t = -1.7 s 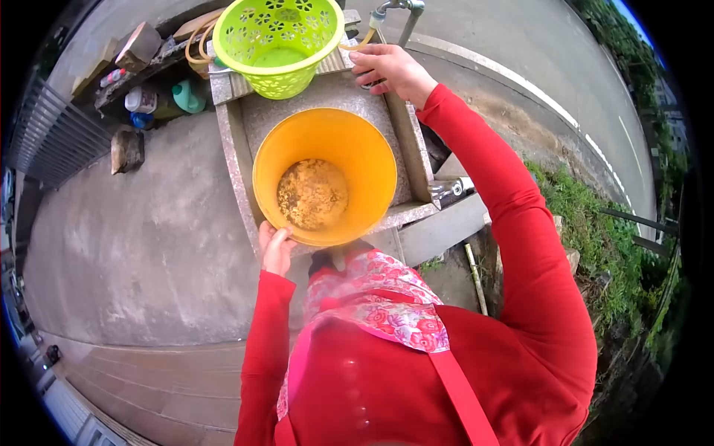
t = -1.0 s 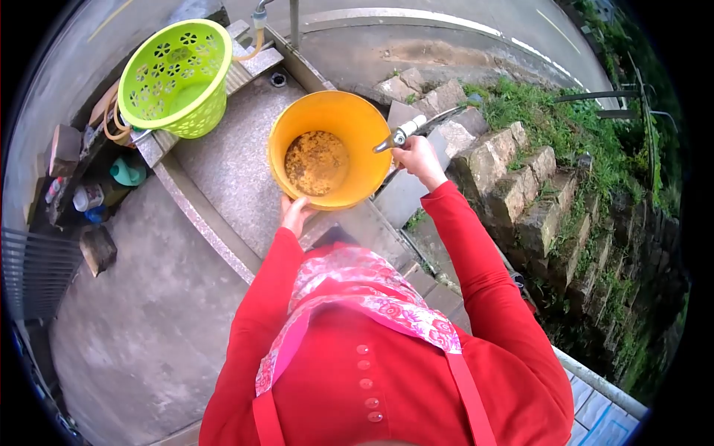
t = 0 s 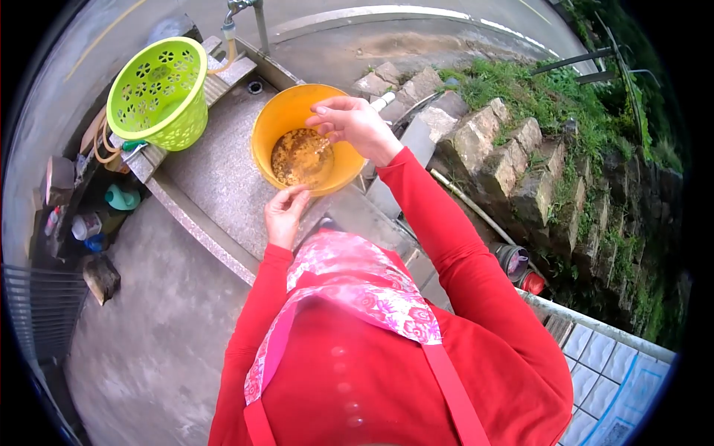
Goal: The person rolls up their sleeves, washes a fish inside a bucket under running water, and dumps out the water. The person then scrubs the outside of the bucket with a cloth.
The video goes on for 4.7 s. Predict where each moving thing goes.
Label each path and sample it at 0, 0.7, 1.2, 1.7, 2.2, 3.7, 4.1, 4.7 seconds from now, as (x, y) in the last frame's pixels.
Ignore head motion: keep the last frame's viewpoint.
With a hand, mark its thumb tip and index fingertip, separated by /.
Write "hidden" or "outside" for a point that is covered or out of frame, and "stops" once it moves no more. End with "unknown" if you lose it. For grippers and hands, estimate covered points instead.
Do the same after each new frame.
left hand: (307, 195)/(305, 185) (358, 238)/(350, 228) (455, 235)/(457, 233) (419, 271)/(421, 271) (449, 308)/(450, 318) (362, 270)/(366, 265) (295, 259)/(297, 261) (321, 259)/(317, 256)
right hand: (322, 110)/(316, 111) (293, 143)/(284, 144) (339, 181)/(339, 170) (466, 114)/(471, 117) (398, 122)/(392, 122) (367, 278)/(362, 272) (351, 328)/(345, 315) (321, 343)/(323, 337)

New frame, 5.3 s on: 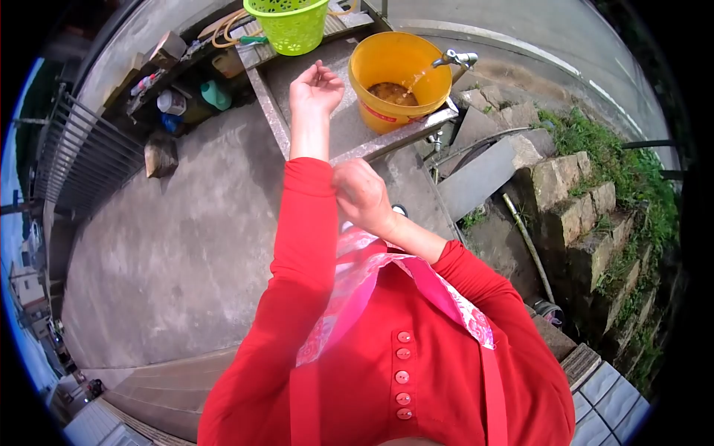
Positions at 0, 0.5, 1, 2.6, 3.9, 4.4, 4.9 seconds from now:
left hand: (314, 66)/(317, 64) (308, 59)/(309, 55) (336, 108)/(334, 108) outside (417, 72)/(417, 83) unknown
right hand: (343, 189)/(340, 179) (317, 178)/(328, 174) (294, 178)/(299, 173) (401, 177)/(401, 171) (419, 66)/(409, 70) (406, 65)/(402, 70) (417, 60)/(411, 69)

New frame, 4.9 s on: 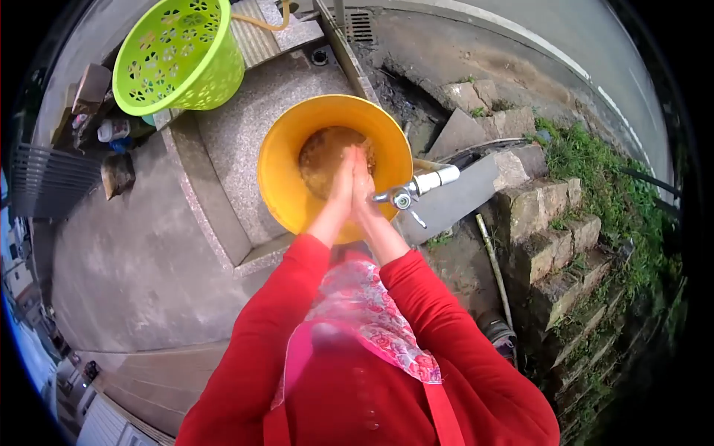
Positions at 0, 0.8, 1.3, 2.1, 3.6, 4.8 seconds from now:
dark striped cloth: hidden hidden hidden hidden (135, 48) (184, 38)
left hand: (351, 146)/(361, 149) (348, 186)/(358, 172) (354, 176)/(356, 173) (313, 200)/(323, 177) (86, 215)/(85, 207) (88, 197)/(91, 189)
right hand: (361, 154)/(356, 150) (326, 185)/(325, 178) (335, 163)/(325, 166) (322, 213)/(320, 194) (108, 82)/(110, 79) (180, 24)/(184, 20)

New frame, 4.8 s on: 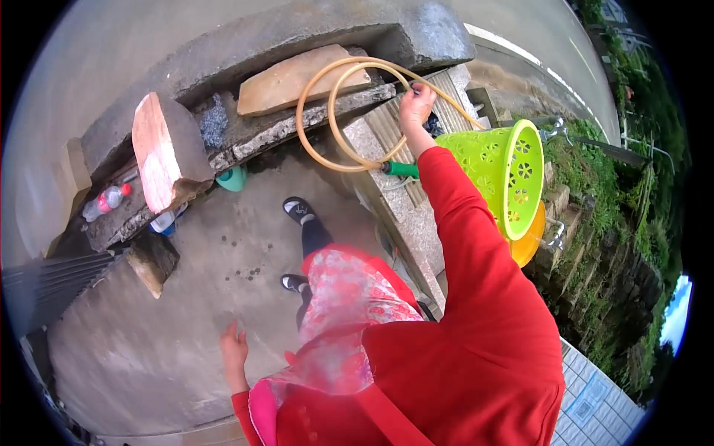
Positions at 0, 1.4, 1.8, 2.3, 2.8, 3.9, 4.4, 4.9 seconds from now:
yellow plastic bucket: (529, 236) (529, 236) (529, 236) (529, 236) (529, 236) (515, 231) stops
dark striped cloth: (430, 118) (450, 379) (492, 350) (529, 327) (550, 269) (472, 201) (451, 221) (480, 213)
left hand: (242, 334)/(234, 321) (422, 374)/(427, 365) (476, 344)/(480, 343) (512, 328)/(517, 324) (514, 250)/(513, 239) (509, 220)/(516, 205) stops
right hand: (409, 90)/(415, 86) (467, 365)/(464, 362) (483, 352)/(494, 337) (522, 322)/(527, 313) (544, 266)/(543, 254) (466, 213)/(466, 203) (452, 229)/(448, 227) (475, 222)/(473, 221)

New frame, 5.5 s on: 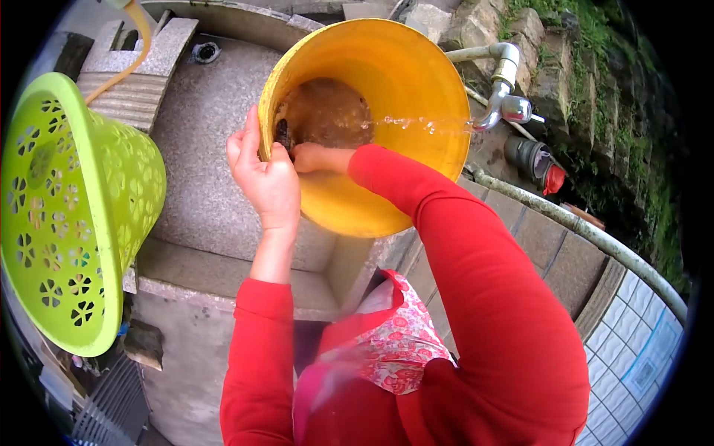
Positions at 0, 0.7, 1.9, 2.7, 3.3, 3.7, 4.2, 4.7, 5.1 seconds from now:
yellow plastic bucket: (363, 128) (365, 126) (377, 132) (329, 222) hidden hidden hidden (371, 265) (371, 140)
dark striped cloth: (283, 136) (302, 125) (262, 242) stops
left hand: (275, 149)/(256, 108) (276, 151)/(257, 106) (273, 310)/(269, 298) (292, 351)/(276, 341) unknown
right hand: (290, 166)/(292, 159) (285, 150)/(285, 147) (366, 261)/(372, 214) (476, 282)/(466, 263) unknown

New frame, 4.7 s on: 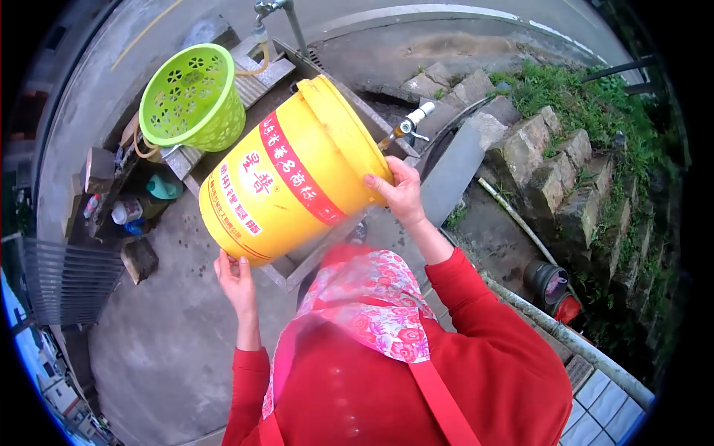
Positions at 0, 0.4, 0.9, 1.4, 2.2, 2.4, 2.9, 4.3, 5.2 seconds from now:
yellow plastic bucket: (293, 173) (339, 147) (341, 153) (341, 153) (341, 153) (341, 153) (341, 153) (349, 149) (348, 150)
dark striped cloth: (270, 211) (270, 211) (270, 211) (270, 211) (266, 202) (258, 192) (362, 152) (319, 188) (384, 138)
left hand: (242, 259)/(227, 245) (282, 235)/(275, 225) (298, 235)/(294, 229) (287, 241)/(284, 236) (269, 213)/(264, 213) (253, 208)/(249, 202) (308, 156)/(307, 146) (296, 124)/(299, 116) (300, 129)/(297, 118)
right hand: (367, 179)/(368, 170) (342, 209)/(347, 206) (378, 124)/(369, 130) (366, 131)/(357, 134) (360, 169)/(360, 165) (316, 188)/(312, 184) (374, 148)/(368, 141) (326, 199)/(326, 201) (379, 149)/(384, 147)

